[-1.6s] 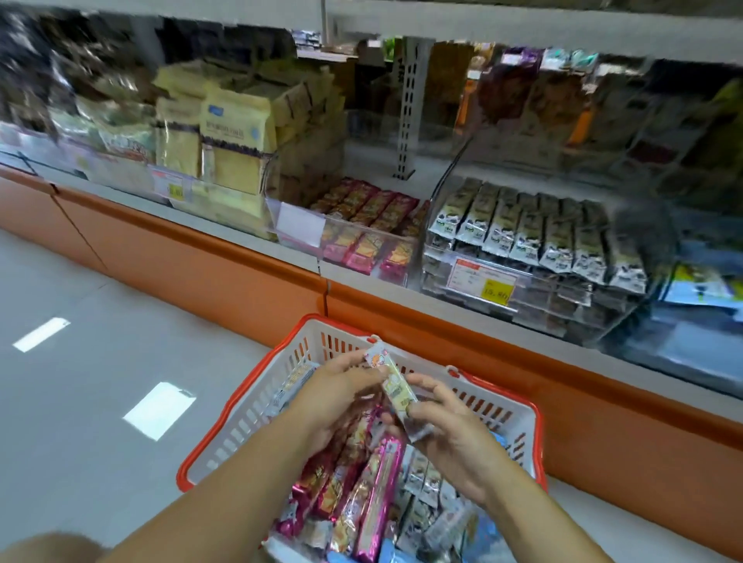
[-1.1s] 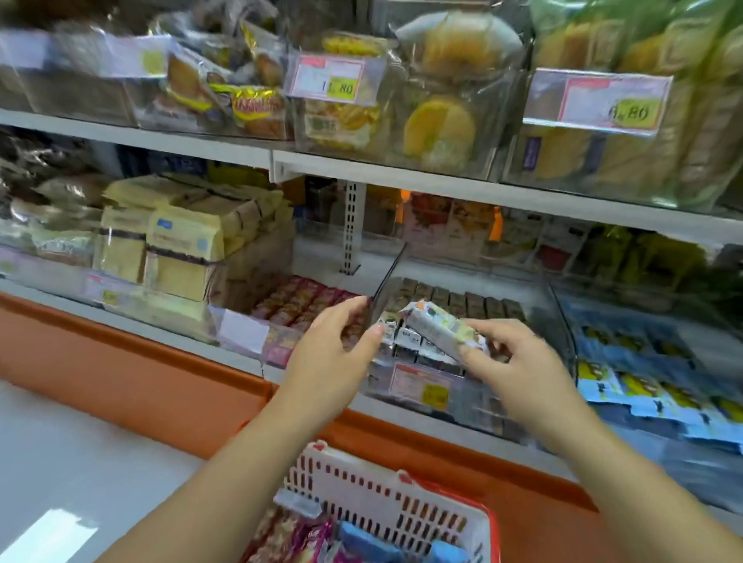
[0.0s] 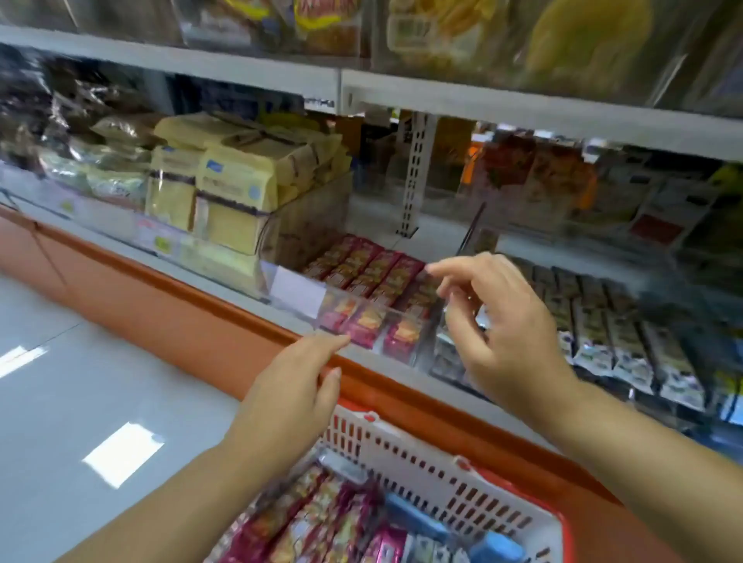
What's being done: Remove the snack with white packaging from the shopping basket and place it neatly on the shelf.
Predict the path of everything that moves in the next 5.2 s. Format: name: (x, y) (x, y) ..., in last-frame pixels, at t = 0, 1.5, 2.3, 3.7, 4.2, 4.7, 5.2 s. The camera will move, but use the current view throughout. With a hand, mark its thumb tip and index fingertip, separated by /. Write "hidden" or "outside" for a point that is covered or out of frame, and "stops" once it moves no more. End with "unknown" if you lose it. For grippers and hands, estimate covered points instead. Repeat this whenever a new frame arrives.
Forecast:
white snack bar: hidden (372, 548) (561, 277) (496, 268) stops
white snack bar: hidden (284, 505) (284, 505) (284, 505) (292, 474) (354, 523) (466, 466)
left hand: (339, 367)/(353, 332) (357, 554)/(367, 534) (470, 344)/(444, 265) (288, 550)/(295, 476) (280, 497)/(278, 472) (355, 535)/(347, 485) (442, 510)/(441, 434)
right hand: (448, 291)/(426, 269) (383, 522)/(396, 486) (558, 262)/(580, 246) (391, 542)/(384, 524) outside/(377, 560) (369, 548)/(365, 552) (449, 485)/(472, 476)

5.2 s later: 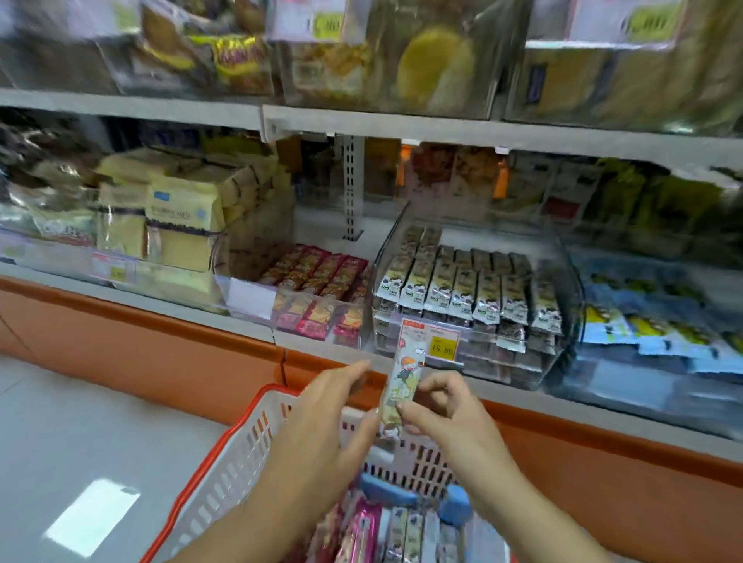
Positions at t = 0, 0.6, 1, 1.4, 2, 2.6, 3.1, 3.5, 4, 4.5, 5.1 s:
white snack bar: (403, 381) (466, 227) (451, 239) stops
white snack bar: (319, 444) (319, 444) (319, 444) (319, 444) (321, 446) (319, 447) (376, 423) (413, 327) (494, 210) (470, 242) (470, 242)
left hand: (387, 413)/(382, 361) (433, 320)/(370, 234) (393, 312)/(367, 253) (297, 478)/(293, 434) (296, 474)/(285, 439) (287, 453)/(276, 453) (351, 413)/(360, 421) (388, 314)/(404, 322) (418, 289)/(366, 217) (400, 298)/(373, 235) outside
right hand: (398, 403)/(415, 394) (463, 226)/(472, 219) (469, 201)/(468, 191) (359, 466)/(350, 448) (341, 452)/(345, 466) (348, 448)/(347, 453) (409, 387)/(399, 394) (441, 318)/(441, 301) (500, 183)/(496, 180) (481, 211)/(484, 206) outside/(402, 546)

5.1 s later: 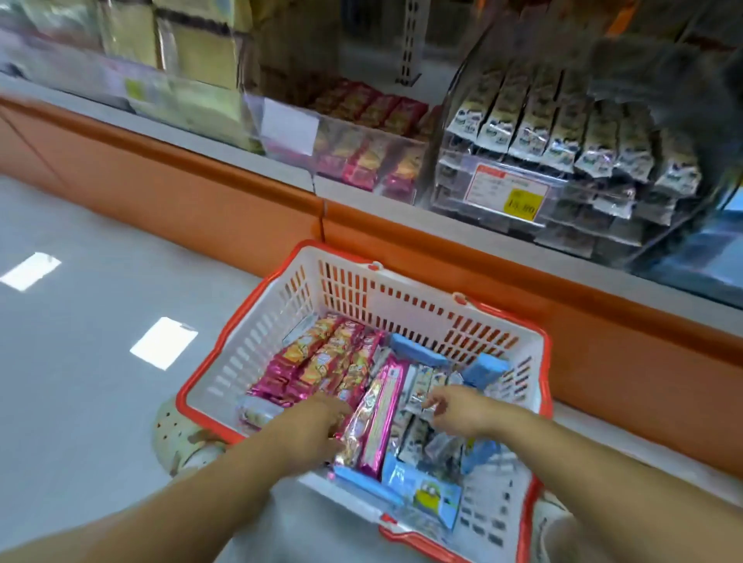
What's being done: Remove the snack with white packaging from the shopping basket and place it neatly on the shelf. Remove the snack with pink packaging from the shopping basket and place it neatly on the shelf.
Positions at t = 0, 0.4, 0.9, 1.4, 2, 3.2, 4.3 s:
white snack bar: (416, 439) (416, 439) (416, 439) (432, 442) (485, 316) (597, 103) (597, 103)
left hand: (339, 444)/(342, 428) (345, 438)/(355, 412) (371, 421)/(374, 395) (371, 419)/(371, 396) (455, 348)/(452, 331) (456, 134)/(443, 73) (356, 389)/(355, 374)
right hand: (433, 424)/(425, 409) (464, 446)/(446, 425) (464, 425)/(448, 413) (438, 440)/(426, 418) (502, 319)/(502, 286) (659, 19)/outside (378, 407)/(381, 396)

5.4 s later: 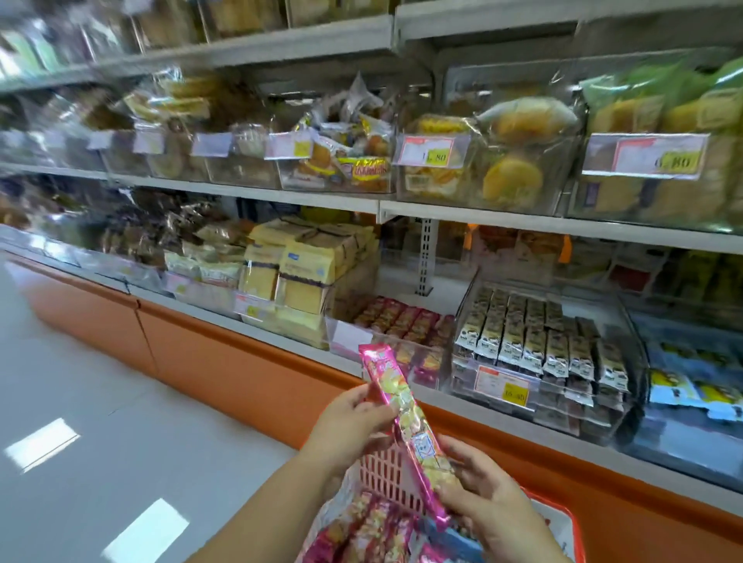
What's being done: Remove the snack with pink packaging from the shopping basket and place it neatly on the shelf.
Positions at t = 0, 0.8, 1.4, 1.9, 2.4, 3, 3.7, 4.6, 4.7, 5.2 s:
long pink snack pack: (406, 432) (361, 305) stops
long pink snack pack: (340, 528) (340, 528) (340, 528) (347, 511) (365, 489) (365, 355) (382, 314) stops
long pink snack pack: (369, 532) (369, 532) (369, 532) (369, 532) (369, 532) hidden hidden (358, 529) (360, 531) (375, 508)
left hand: (396, 402)/(395, 387) (327, 354)/(314, 324) (341, 527)/(339, 494) (344, 538)/(327, 526) (342, 510)/(341, 492) (334, 374)/(332, 345) (346, 353)/(329, 316) outside/(336, 544) outside/(337, 555) (359, 539)/(357, 527)
right hand: (424, 491)/(428, 437) (361, 311)/(358, 316) (389, 525)/(383, 522) (395, 553)/(388, 550) (384, 514)/(379, 511) (342, 360)/(337, 365) (376, 329)/(380, 326) (427, 553)/(420, 558) outside (382, 511)/(396, 499)

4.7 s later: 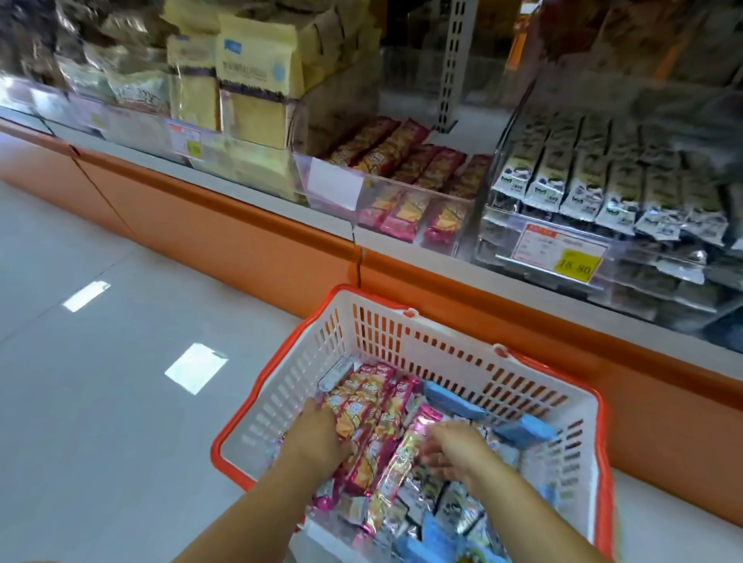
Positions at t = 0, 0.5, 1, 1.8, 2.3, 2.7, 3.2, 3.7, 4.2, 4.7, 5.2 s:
long pink snack pack: (356, 406) (370, 396) (363, 221) (403, 165) stops
long pink snack pack: hidden hidden hidden hidden (362, 417) (362, 417) (376, 416) (378, 335) (459, 109) (431, 181) (435, 170)
left hand: (351, 441)/(332, 428) (350, 431)/(347, 419) (379, 329)/(342, 277) (350, 224)/(310, 164) (348, 347)/(350, 319) (354, 463)/(332, 452) (366, 454)/(349, 459) (387, 427)/(374, 359) (368, 238)/(327, 166) (357, 253)/(333, 192) (337, 374)/(338, 344)
right hand: (432, 441)/(425, 446) (379, 400)/(397, 382) (352, 252)/(387, 176) (385, 187)/(410, 173) (413, 231)/(407, 208) (425, 445)/(422, 453) (388, 429)/(399, 415) (366, 372)/(396, 309) (439, 121)/(461, 98) (425, 188)/(436, 181) (396, 298)/(390, 283)

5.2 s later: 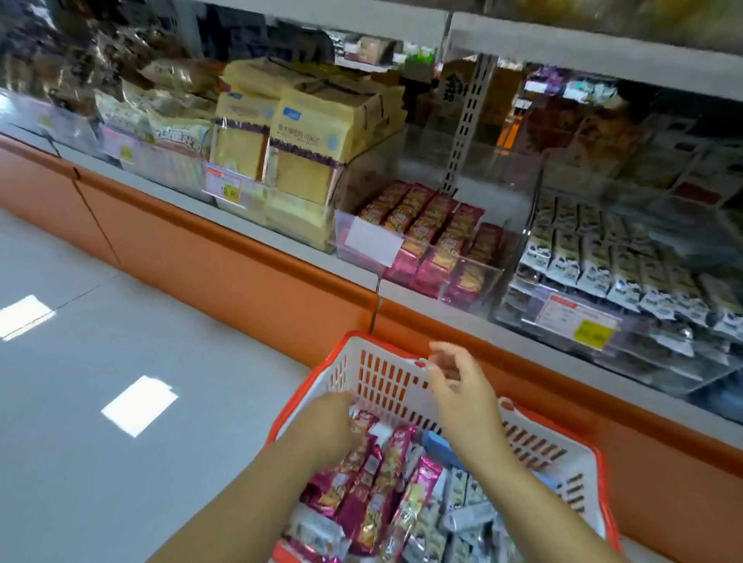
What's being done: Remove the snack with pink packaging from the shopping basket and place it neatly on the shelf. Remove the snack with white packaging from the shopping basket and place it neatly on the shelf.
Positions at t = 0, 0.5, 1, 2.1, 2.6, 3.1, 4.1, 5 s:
long pink snack pack: (356, 435) (352, 451) (398, 438) (488, 243) (500, 248) (496, 265) stops
white snack bar: (470, 515) (470, 515) (470, 515) (470, 515) (470, 515) (470, 515) (460, 513) (569, 426)
left hand: (357, 431)/(355, 398) (346, 477)/(330, 454) (348, 446)/(367, 454) (496, 248)/(475, 232) (491, 262)/(485, 246) (431, 373)/(439, 349) (430, 524)/(423, 498) (541, 454)/(548, 404)
right hand: (429, 359)/(424, 344) (423, 486)/(417, 482) (465, 425)/(462, 412) (523, 361)/(557, 305) (524, 360)/(558, 303) (524, 420)/(520, 373) (450, 530)/(457, 526) (591, 455)/(595, 412)

